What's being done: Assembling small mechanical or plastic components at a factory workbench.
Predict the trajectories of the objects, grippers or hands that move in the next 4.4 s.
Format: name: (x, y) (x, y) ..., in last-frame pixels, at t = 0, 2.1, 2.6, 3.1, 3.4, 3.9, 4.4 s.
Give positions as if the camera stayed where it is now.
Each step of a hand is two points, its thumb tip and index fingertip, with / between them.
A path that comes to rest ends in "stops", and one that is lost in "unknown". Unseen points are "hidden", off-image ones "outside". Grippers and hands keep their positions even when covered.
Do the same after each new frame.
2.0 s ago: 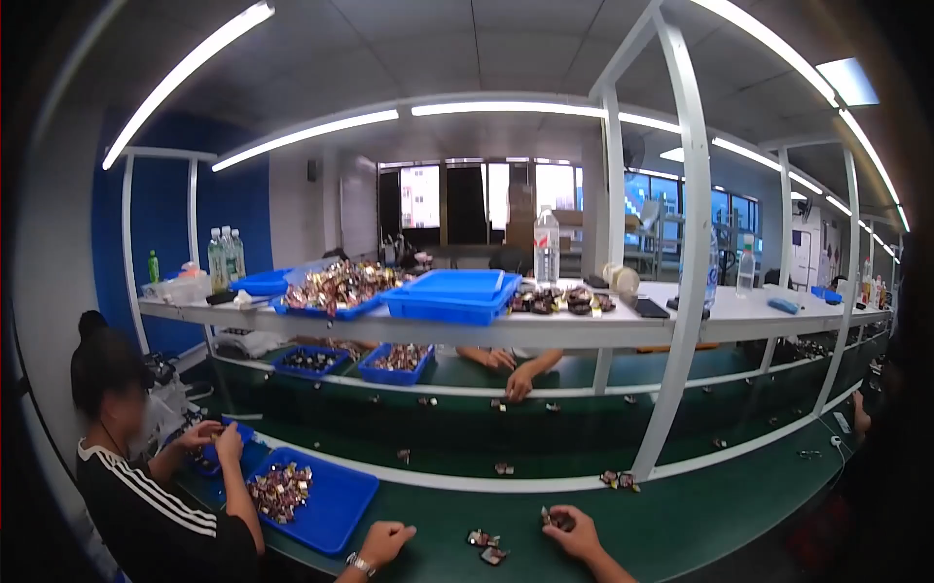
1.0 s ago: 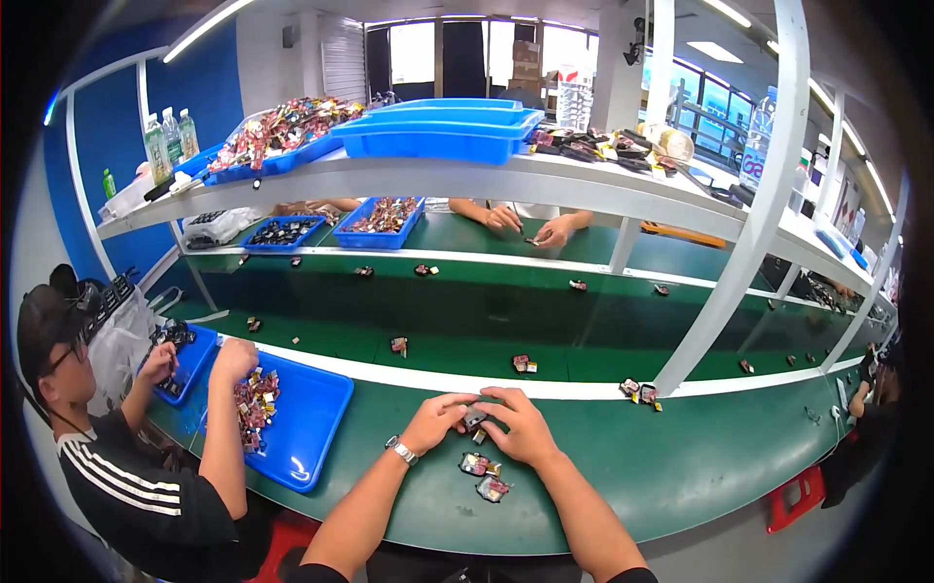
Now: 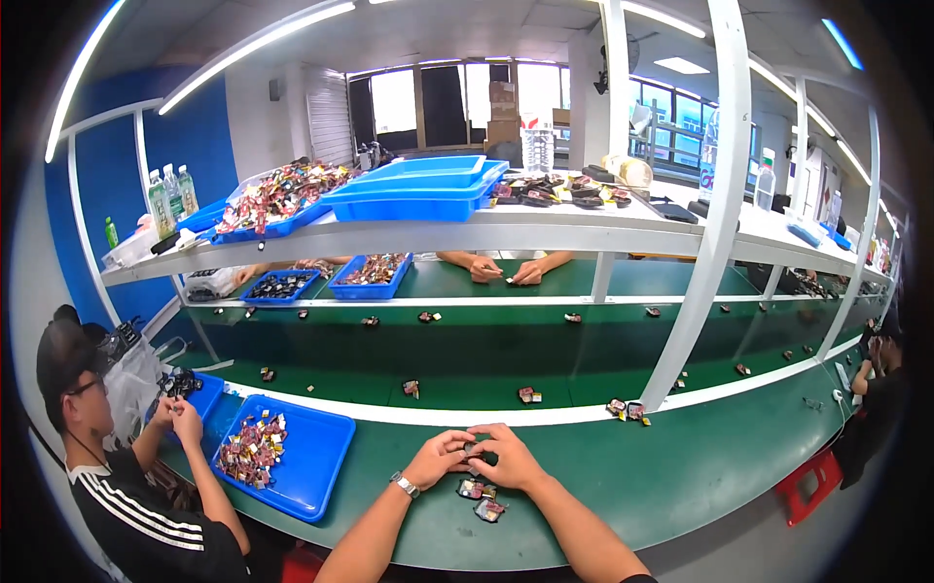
small black housing with circuit board: (473, 450) (484, 448) (472, 449) (477, 449) (460, 450) (447, 441) hidden
small black housing with circuit board: (412, 388) (412, 388) (412, 388) (412, 388) (412, 388) (412, 388) (470, 391)
left hand: (465, 453)/(473, 437) (459, 442)/(463, 431) (459, 443)/(464, 432) (462, 443)/(466, 433) (460, 439)/(462, 432) (458, 436)/(459, 430) (452, 431)/(456, 427)
right hand: (475, 459)/(474, 453) (471, 448)/(471, 440) (468, 448)/(469, 440) (470, 447)/(470, 441) (467, 446)/(467, 438) (483, 429)/(485, 421) (483, 386)/(508, 373)

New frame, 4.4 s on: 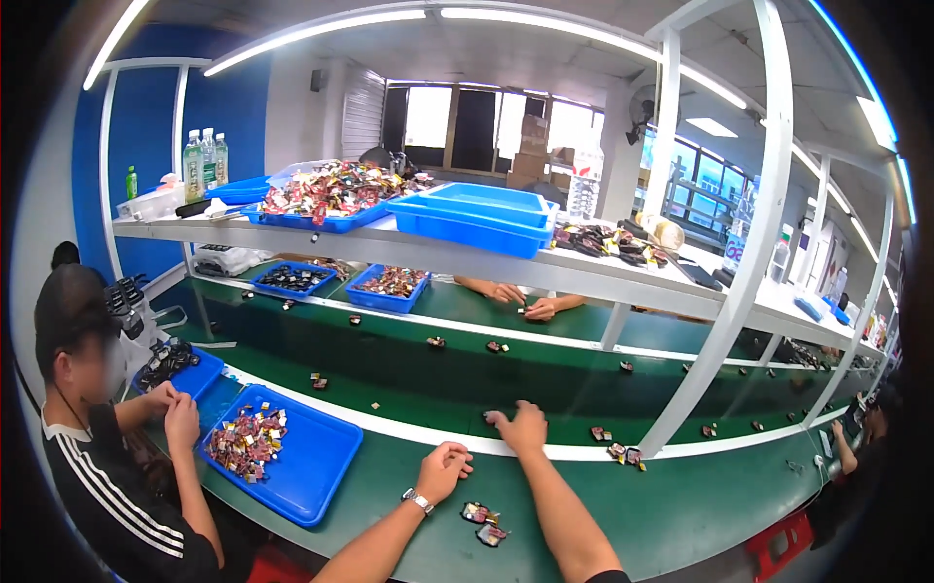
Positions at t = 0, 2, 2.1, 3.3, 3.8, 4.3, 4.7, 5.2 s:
small black housing with circuit board: (492, 418) (496, 469) (498, 468) (496, 474) (501, 470) (501, 469) (513, 466) (517, 467)
left hand: (461, 454)/(464, 451) (475, 475)/(478, 458) (475, 476)/(479, 459) (471, 468)/(478, 460) stops
right hand: (495, 414)/(520, 406) (482, 478)/(482, 472) (482, 478)/(482, 471) (484, 479)/(481, 472) (477, 479)/(476, 470) stops

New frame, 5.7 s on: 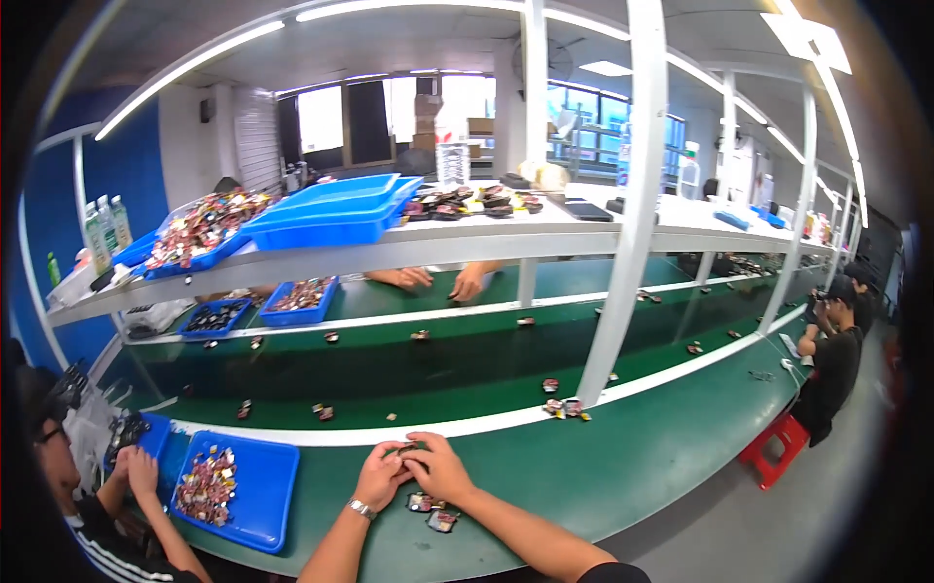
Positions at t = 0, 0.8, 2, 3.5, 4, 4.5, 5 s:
small black housing with circuit board: (407, 453) (374, 461) (377, 461) (459, 401) stops
small black housing with circuit board: (323, 412) (323, 412) (323, 412) (365, 434) (387, 459) (393, 455) (396, 458)
left hand: (402, 459)/(402, 446) (408, 458)/(411, 446) (410, 459)/(413, 447) (369, 439)/(376, 439) (401, 451)/(413, 442) (406, 456)/(413, 443) (409, 458)/(414, 446)
right hand: (413, 463)/(408, 455) (417, 461)/(415, 453) (419, 460)/(419, 458) (399, 438)/(401, 412) (417, 464)/(413, 442) (418, 460)/(415, 453) (423, 467)/(421, 461)

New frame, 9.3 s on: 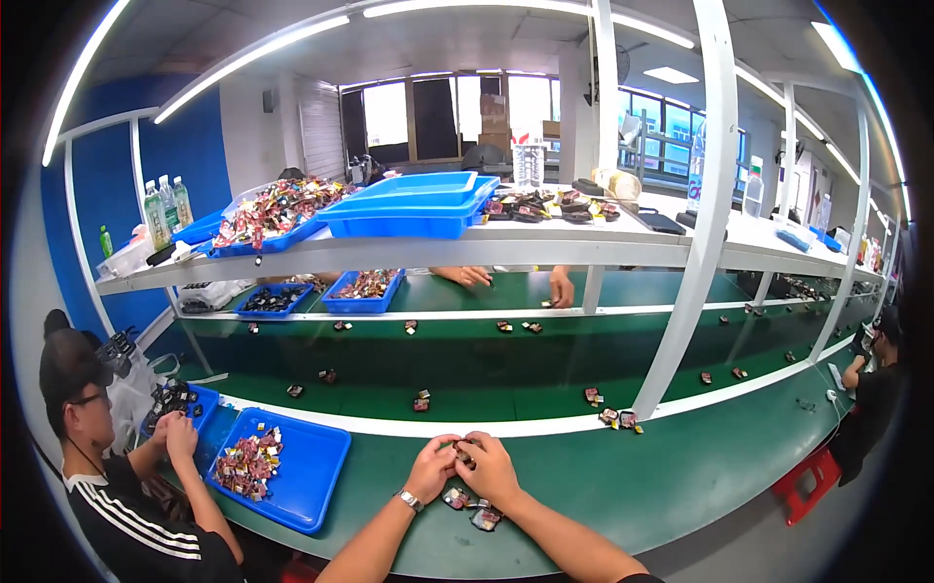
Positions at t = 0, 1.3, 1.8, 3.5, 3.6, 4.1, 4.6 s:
small black housing with circuit board: (464, 453) (574, 398) stops
small black housing with circuit board: (422, 401) (444, 474) (464, 463) (449, 457) stops
left hand: (450, 450)/(455, 438) (450, 451)/(466, 454) (451, 455)/(458, 446) stops
right hand: (459, 460)/(461, 444) (470, 474)/(465, 452) (462, 463)/(466, 454) stops

